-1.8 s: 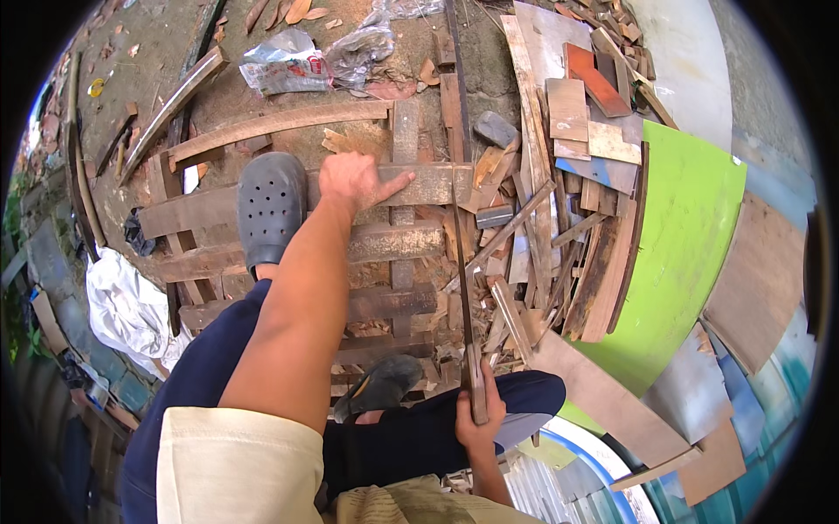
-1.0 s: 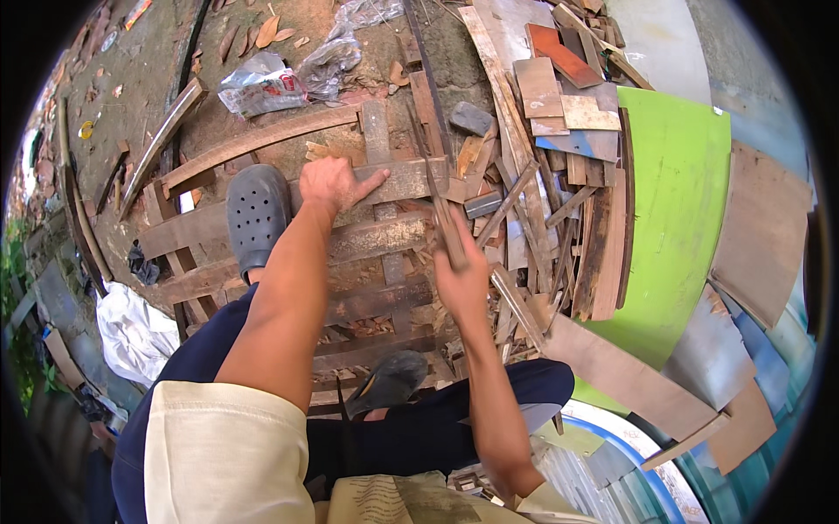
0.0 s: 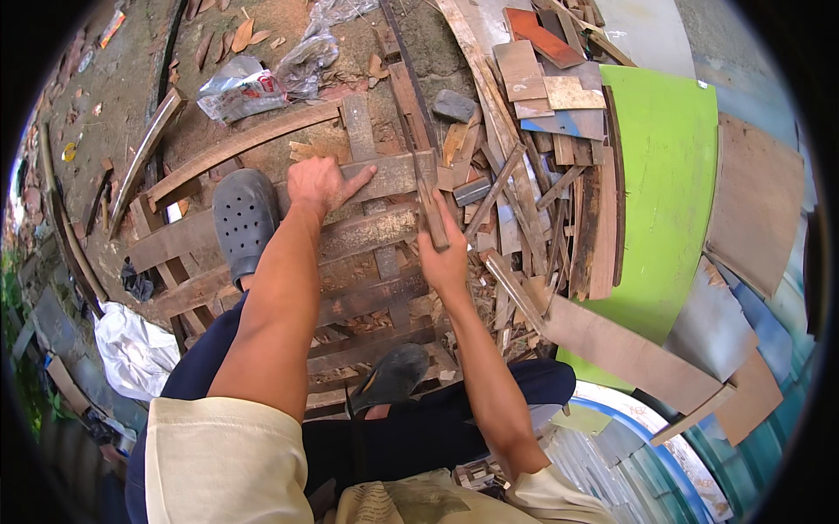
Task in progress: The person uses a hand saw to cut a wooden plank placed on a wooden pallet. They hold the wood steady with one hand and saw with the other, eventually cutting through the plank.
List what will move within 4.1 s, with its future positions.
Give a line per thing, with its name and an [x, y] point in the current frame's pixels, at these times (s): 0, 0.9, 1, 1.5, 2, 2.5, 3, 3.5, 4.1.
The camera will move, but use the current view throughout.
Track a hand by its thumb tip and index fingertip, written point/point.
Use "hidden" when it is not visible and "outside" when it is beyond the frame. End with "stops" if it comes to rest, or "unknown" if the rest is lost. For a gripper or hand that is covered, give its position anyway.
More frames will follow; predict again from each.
hand saw with wooden handle: [421, 181] [431, 197] [425, 153] [427, 162] [431, 185] [429, 170] [429, 215] [432, 244] [426, 174]
right hand: [427, 229]/[439, 188] [435, 247]/[444, 207] [428, 220]/[439, 180] [430, 216]/[444, 175] [434, 231]/[447, 195] [435, 232]/[445, 194] [440, 280]/[448, 241] [441, 307]/[451, 269] [434, 223]/[442, 182]

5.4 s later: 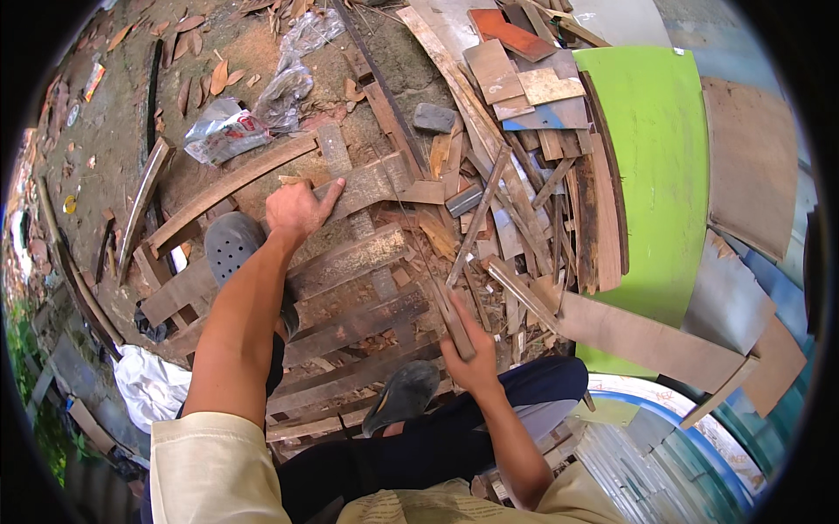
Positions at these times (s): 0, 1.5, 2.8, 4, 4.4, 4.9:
hand saw with wooden handle: [427, 269] [408, 217] [441, 322] [403, 166] [420, 256] [434, 294]
left hand: [341, 184]/[305, 201] [348, 188]/[311, 202] [350, 189]/[310, 202] [360, 188]/[319, 200] [350, 186]/[309, 200] [347, 187]/[310, 199]
right hand: [448, 338]/[453, 292] [416, 268]/[427, 230] [455, 400]/[467, 346] [404, 221]/[414, 196] [433, 322]/[442, 274] [449, 360]/[456, 309]

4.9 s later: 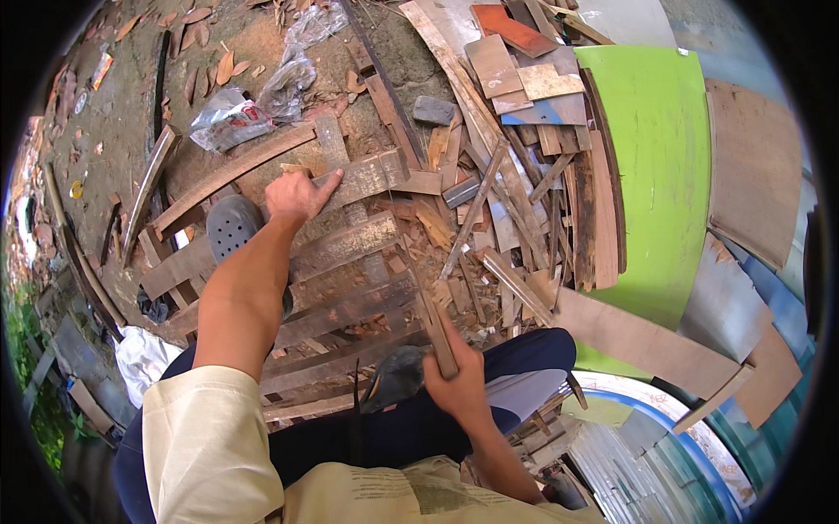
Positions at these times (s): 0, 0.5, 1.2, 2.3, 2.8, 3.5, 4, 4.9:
hand saw with wooden handle: [417, 278] [426, 283] [391, 162] [392, 142] [395, 158] [504, 242] [476, 251] [476, 244]
long weathered wooden plank: [267, 217] [269, 217] [272, 210] [276, 207] [272, 208] [277, 202] stops
left hand: [340, 175]/[305, 188] [342, 176]/[306, 189] [348, 172]/[311, 186] [354, 167]/[316, 181] [345, 168]/[307, 185] [397, 170]/[369, 129] [400, 182]/[369, 145] [410, 196]/[392, 165]
right hand: [430, 342]/[437, 293] [438, 351]/[445, 298] [393, 220]/[408, 189] [392, 192]/[408, 164] [389, 215]/[403, 186] [501, 321]/[512, 297] [477, 310]/[485, 285] [476, 304]/[483, 279]

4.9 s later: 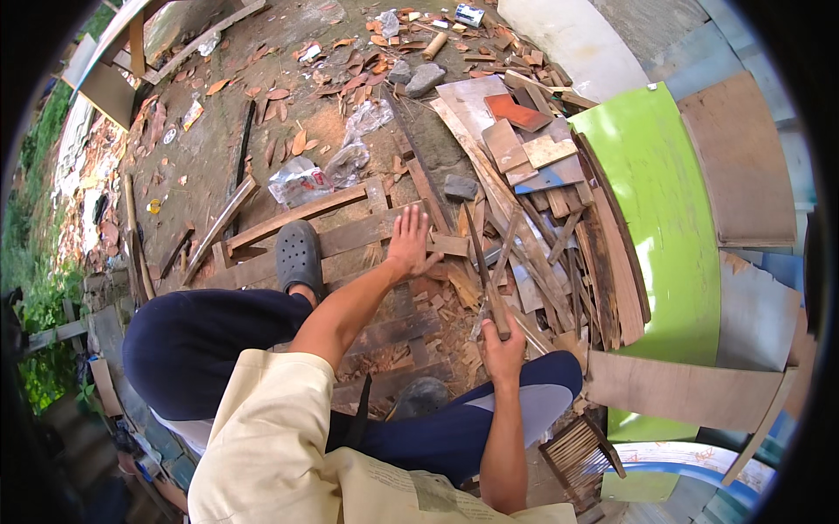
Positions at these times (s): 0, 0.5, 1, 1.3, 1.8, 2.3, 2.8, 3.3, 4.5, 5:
hand saw with wooden handle: [484, 272] [459, 282] [450, 292] [451, 297] [443, 299] [430, 265] [429, 269] [438, 294] [416, 208] [417, 211]
long weathered wooden plank: [334, 241] [325, 244] [315, 235] [318, 238] [317, 244] stops
left hand: [435, 247]/[423, 224] [391, 246]/[362, 212] [381, 231]/[356, 213] [382, 230]/[357, 221] [383, 242]/[353, 224] [383, 247]/[350, 226] [383, 245]/[351, 226] [382, 246]/[348, 228] [388, 246]/[356, 227] [389, 250]/[355, 233]
right hand: [485, 323]/[493, 306] [468, 339]/[482, 308] [460, 354]/[473, 320] [459, 357]/[471, 323] [454, 363]/[468, 327] [432, 312]/[444, 279] [437, 316]/[448, 280] [447, 346]/[452, 304] [428, 260]/[436, 226] [425, 260]/[433, 228]

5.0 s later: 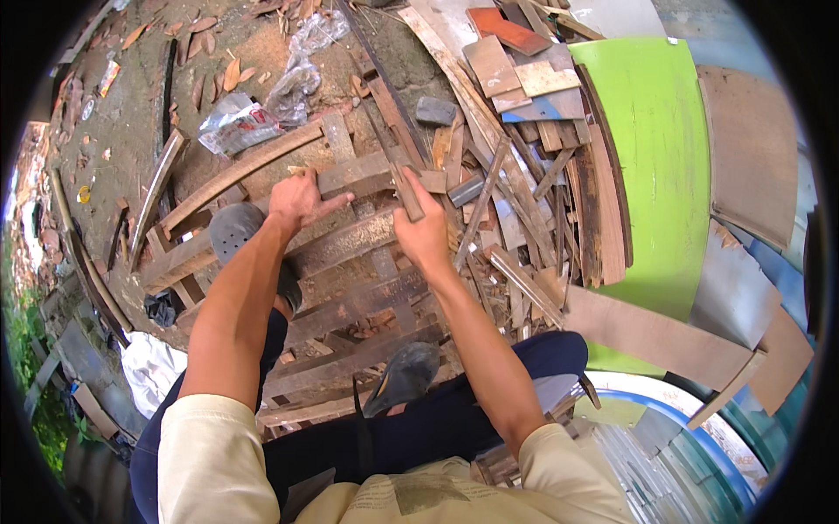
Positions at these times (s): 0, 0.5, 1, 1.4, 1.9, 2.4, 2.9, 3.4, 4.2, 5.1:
hand saw with wooden handle: [391, 160] [391, 173] [396, 180] [421, 273] [419, 270] [418, 269] [418, 262] [421, 255] [393, 196] [390, 157]
right hand: [406, 223]/[412, 180] [408, 246]/[415, 199] [410, 245]/[417, 194] [435, 334]/[439, 286] [434, 320]/[441, 272] [434, 325]/[438, 280] [433, 312]/[436, 263] [434, 309]/[441, 250] [413, 257]/[420, 209] [398, 217]/[407, 174]

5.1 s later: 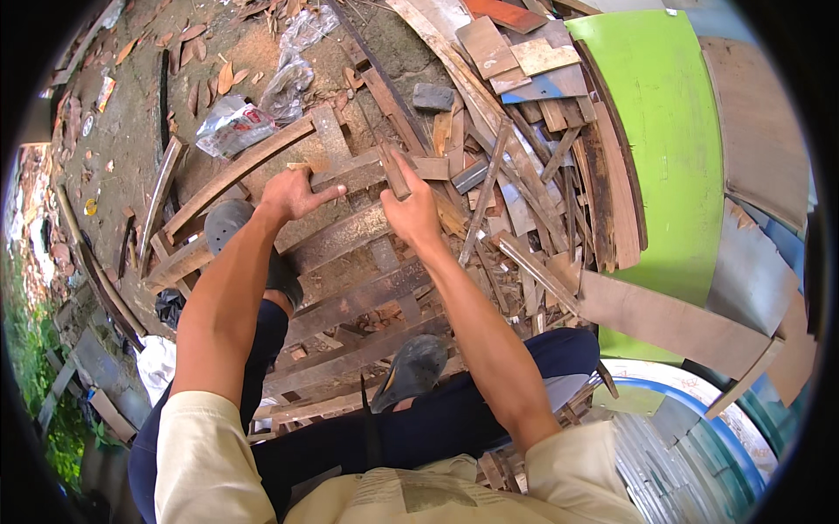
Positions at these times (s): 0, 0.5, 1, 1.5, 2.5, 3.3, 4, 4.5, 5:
hand saw with wooden handle: [381, 147] [377, 141] [421, 256] [442, 266] [485, 226] [443, 214] [432, 225] [420, 225] [422, 252]
long weathered wooden plank: [262, 212] [262, 212] [258, 206] [264, 206] [266, 203] [260, 186] [269, 211] stops
left hand: [343, 195]/[302, 186] [344, 192]/[305, 189] [333, 180]/[295, 189] [317, 166]/[289, 148] [357, 182]/[324, 145] [338, 154]/[301, 148] [349, 172]/[310, 180] [350, 175]/[311, 177] [357, 184]/[314, 175]
right hand: [393, 207]/[401, 162] [393, 198]/[399, 156] [439, 325]/[448, 275] [445, 325]/[464, 272] [489, 301]/[507, 259] [458, 302]/[473, 258] [452, 309]/[464, 265] [448, 305]/[459, 258] [445, 329]/[459, 280]

